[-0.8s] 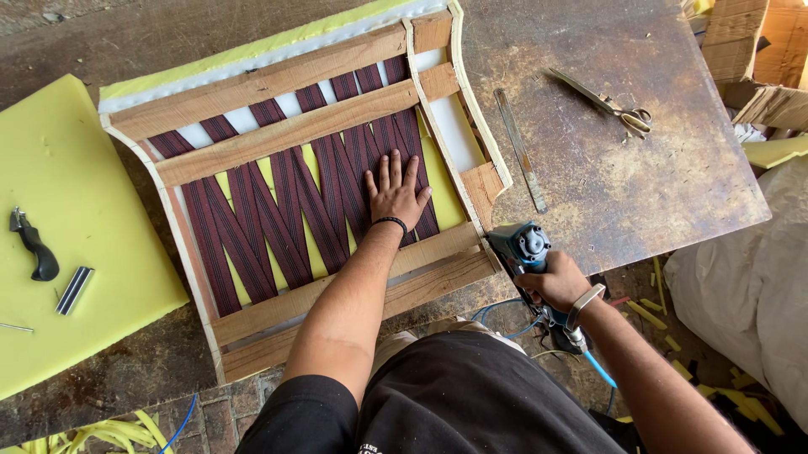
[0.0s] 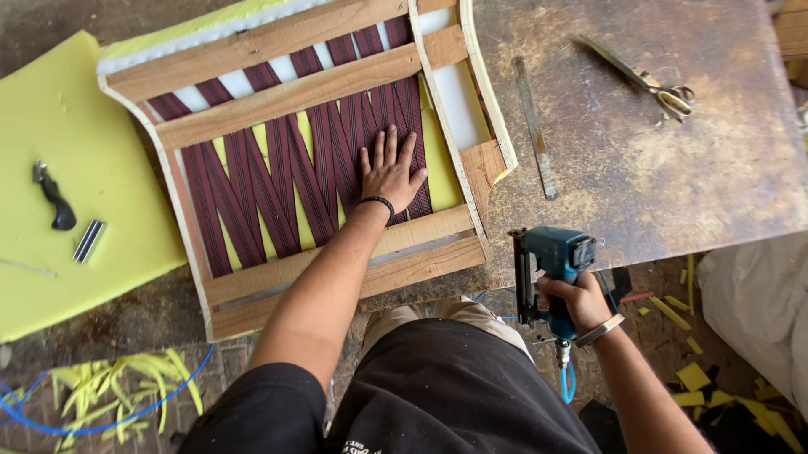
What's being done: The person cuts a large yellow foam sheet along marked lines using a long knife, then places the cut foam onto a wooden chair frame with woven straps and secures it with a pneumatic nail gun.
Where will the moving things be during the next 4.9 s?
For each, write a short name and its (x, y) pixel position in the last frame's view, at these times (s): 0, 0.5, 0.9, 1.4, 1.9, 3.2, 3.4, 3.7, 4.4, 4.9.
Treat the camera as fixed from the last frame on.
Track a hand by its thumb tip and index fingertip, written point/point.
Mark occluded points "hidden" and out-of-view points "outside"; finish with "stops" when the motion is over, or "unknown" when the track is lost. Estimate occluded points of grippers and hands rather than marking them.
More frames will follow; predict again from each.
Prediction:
blue pneumatic nail gun: (553, 271) (525, 262) (514, 274) (510, 284) (497, 278) (500, 282) (513, 278) (560, 224) (584, 189) (584, 189)
left hand: (426, 169)/(412, 133) (443, 257)/(411, 211) (429, 304)/(417, 228) (427, 310)/(419, 229) (416, 313)/(412, 233) (418, 309)/(415, 228) (418, 310)/(414, 229) (414, 309)/(409, 231) (410, 306)/(378, 269) (220, 281)/(214, 271)
right hand: (542, 285)/(538, 278) (525, 281)/(508, 250) (512, 293)/(495, 278) (511, 302)/(496, 285) (494, 297)/(484, 279) (495, 302)/(482, 282) (505, 295)/(494, 276) (550, 243)/(555, 228) (495, 242)/(492, 226) (355, 242)/(350, 213)

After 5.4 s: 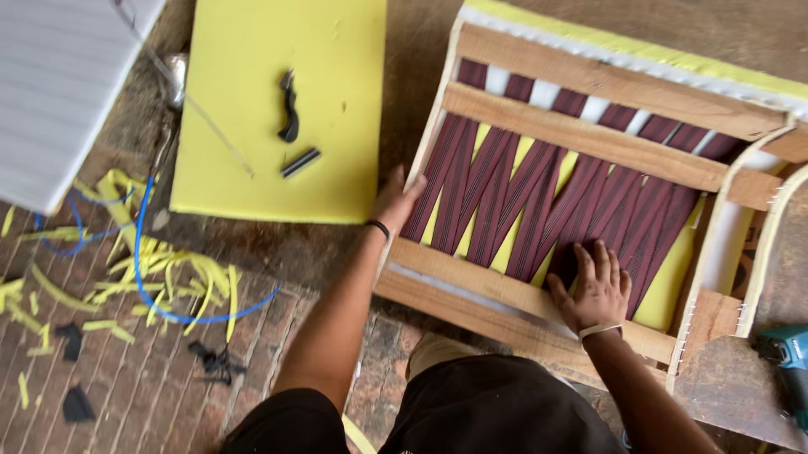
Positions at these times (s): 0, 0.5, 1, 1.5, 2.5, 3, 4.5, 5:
foam-covered wooden chair frame with straps: (593, 202) (598, 201) (595, 212) (596, 214) outside (644, 170) (639, 204) (636, 191)
left hand: (426, 172)/(399, 157) (441, 191)/(418, 176) (436, 195)/(421, 189) (427, 191)/(419, 183) (410, 74)/(439, 66) (444, 169)/(435, 165) (488, 248)/(456, 215) (469, 202)/(425, 167)
right hand: (550, 278)/(580, 243) (634, 174)/(643, 174) (715, 68)/(678, 112) (668, 67)/(642, 113) outside (609, 307)/(586, 304) (609, 279)/(634, 232) (623, 282)/(651, 236)

